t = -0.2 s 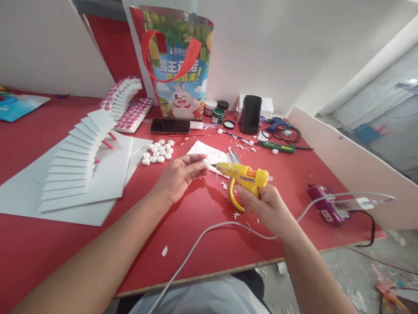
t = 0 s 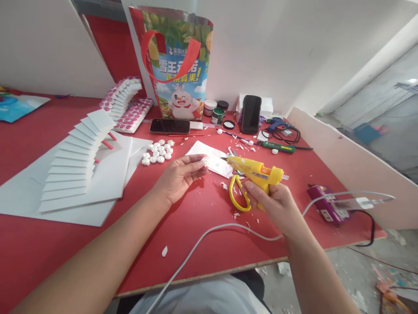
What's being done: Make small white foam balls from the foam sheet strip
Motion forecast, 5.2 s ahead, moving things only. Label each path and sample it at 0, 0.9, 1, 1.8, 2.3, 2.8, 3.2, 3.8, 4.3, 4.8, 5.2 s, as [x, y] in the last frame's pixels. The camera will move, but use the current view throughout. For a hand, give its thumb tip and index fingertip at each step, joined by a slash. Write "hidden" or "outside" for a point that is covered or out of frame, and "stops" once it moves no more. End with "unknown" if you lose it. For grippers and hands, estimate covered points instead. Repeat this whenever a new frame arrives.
yellow hot glue gun: [259, 174] [287, 172] stops
left hand: [205, 163]/[205, 156] [210, 166]/[208, 163] [210, 166]/[208, 162] [204, 160]/[206, 161] [202, 156]/[202, 162] [211, 168]/[216, 164] [209, 169]/[216, 150] [211, 169]/[214, 151] [215, 170]/[217, 154] [209, 162]/[206, 161] [209, 163]/[207, 158]
right hand: [245, 182]/[252, 199] [272, 174]/[280, 187] [272, 174]/[279, 186] unknown

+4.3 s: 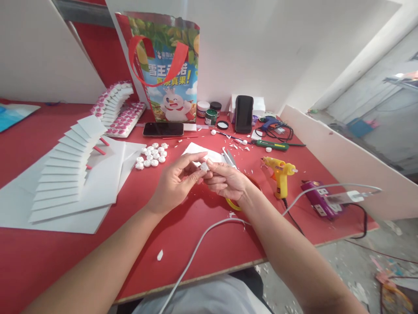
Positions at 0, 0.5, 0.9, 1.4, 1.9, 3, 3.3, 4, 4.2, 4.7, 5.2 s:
scissors with yellow and red handles: [233, 200] [233, 200] [233, 200] [243, 174] [235, 192] [230, 191] [233, 190] [239, 176] [237, 178] [238, 176] [238, 171]
left hand: [207, 171]/[209, 155] [201, 163]/[199, 162] [202, 164]/[200, 160] [201, 164]/[199, 159] [205, 167]/[200, 163] [205, 169]/[202, 164] [206, 168]/[203, 163] [200, 167]/[201, 159] [201, 167]/[200, 158] [205, 169]/[207, 160] [210, 172]/[209, 165]
right hand: [204, 160]/[207, 169] [209, 151]/[206, 164] [234, 179]/[239, 175] [243, 181]/[245, 172] [225, 197]/[233, 184] [223, 194]/[228, 185] [226, 189]/[231, 184] [229, 177]/[240, 175] [226, 182]/[238, 175] [240, 182]/[243, 175] [228, 174]/[225, 171]

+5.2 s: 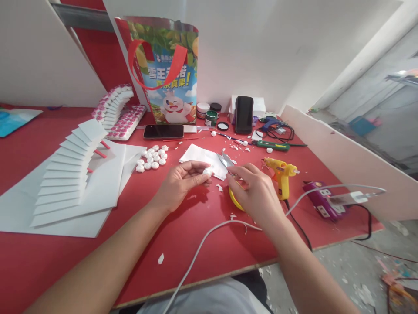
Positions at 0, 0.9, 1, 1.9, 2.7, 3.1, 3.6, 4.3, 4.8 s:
small white foam ball: [208, 172] [208, 173] [208, 173] [207, 171] [205, 173] [208, 174] [208, 178] [201, 171] [154, 170]
left hand: [210, 174]/[209, 167] [210, 176]/[209, 171] [211, 176]/[208, 172] [210, 174]/[210, 169] [208, 175]/[211, 168] [211, 175]/[213, 171] [210, 178]/[214, 175] [202, 173]/[202, 171] [155, 169]/[155, 168]
right hand: [228, 176]/[225, 173] [214, 175]/[210, 177] [214, 176]/[209, 175] [208, 171]/[210, 173] [208, 171]/[209, 174] [209, 173]/[211, 174] [208, 174]/[215, 181] [219, 156]/[212, 169] [223, 159]/[214, 167]

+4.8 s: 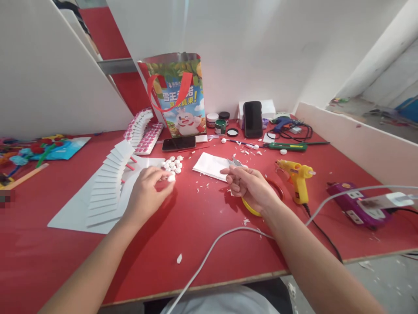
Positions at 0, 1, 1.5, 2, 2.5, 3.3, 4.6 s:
small white foam ball: [171, 178] [166, 180] [194, 187] [190, 184] [186, 182] [172, 175] hidden
left hand: [172, 177]/[172, 176] [168, 171]/[162, 175] [189, 169]/[191, 168] [181, 175]/[180, 171] [180, 175]/[185, 181] [175, 176]/[174, 175] [181, 153]/[183, 160]
right hand: [229, 165]/[223, 173] [232, 164]/[230, 168] [221, 165]/[220, 165] [199, 181]/[196, 171] [187, 184]/[180, 177] [201, 177]/[196, 170] [222, 175]/[220, 175]

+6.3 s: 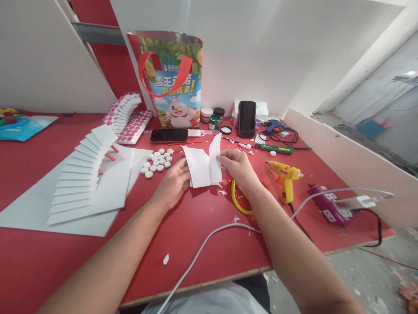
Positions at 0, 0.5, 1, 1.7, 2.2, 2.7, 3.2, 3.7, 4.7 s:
stack of thin white sheets: [203, 166] [219, 155] [203, 165] [205, 155] stops
single thin white sheet: hidden hidden hidden [208, 164] [208, 170] [212, 192] [214, 187] [211, 183] [212, 183]
left hand: [202, 171]/[201, 156] [197, 166]/[202, 158] [185, 164]/[187, 155] [193, 166]/[194, 154] [207, 173]/[198, 156] [201, 169]/[197, 156] [202, 171]/[200, 163] [200, 168]/[199, 167] [191, 166]/[198, 166]
right hand: [214, 159]/[216, 163] [219, 156]/[219, 150] [210, 180]/[211, 174] [217, 162]/[217, 166] [224, 161]/[223, 161] [217, 151]/[212, 169] [206, 171]/[207, 171] [204, 174]/[205, 167] [215, 171]/[207, 169]

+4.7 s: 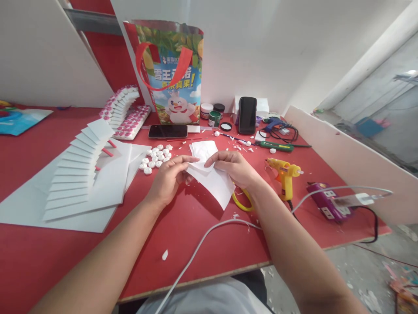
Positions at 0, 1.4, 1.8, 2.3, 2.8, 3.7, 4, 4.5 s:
single thin white sheet: [212, 180] [211, 179] [216, 179] [216, 181] [214, 174] [204, 179] [195, 171] [196, 171]
left hand: [190, 162]/[198, 162] [201, 165]/[196, 169] [201, 168]/[199, 167] [201, 169]/[198, 171] [195, 168]/[200, 167] [193, 174]/[193, 178] [195, 173]/[196, 174] [201, 167]/[193, 169]
right hand: [215, 167]/[207, 166] [204, 174]/[210, 172] [207, 170]/[212, 171] [206, 165]/[209, 170] [221, 166]/[219, 162] [184, 161]/[192, 177] [190, 172]/[199, 182] [197, 174]/[197, 182]

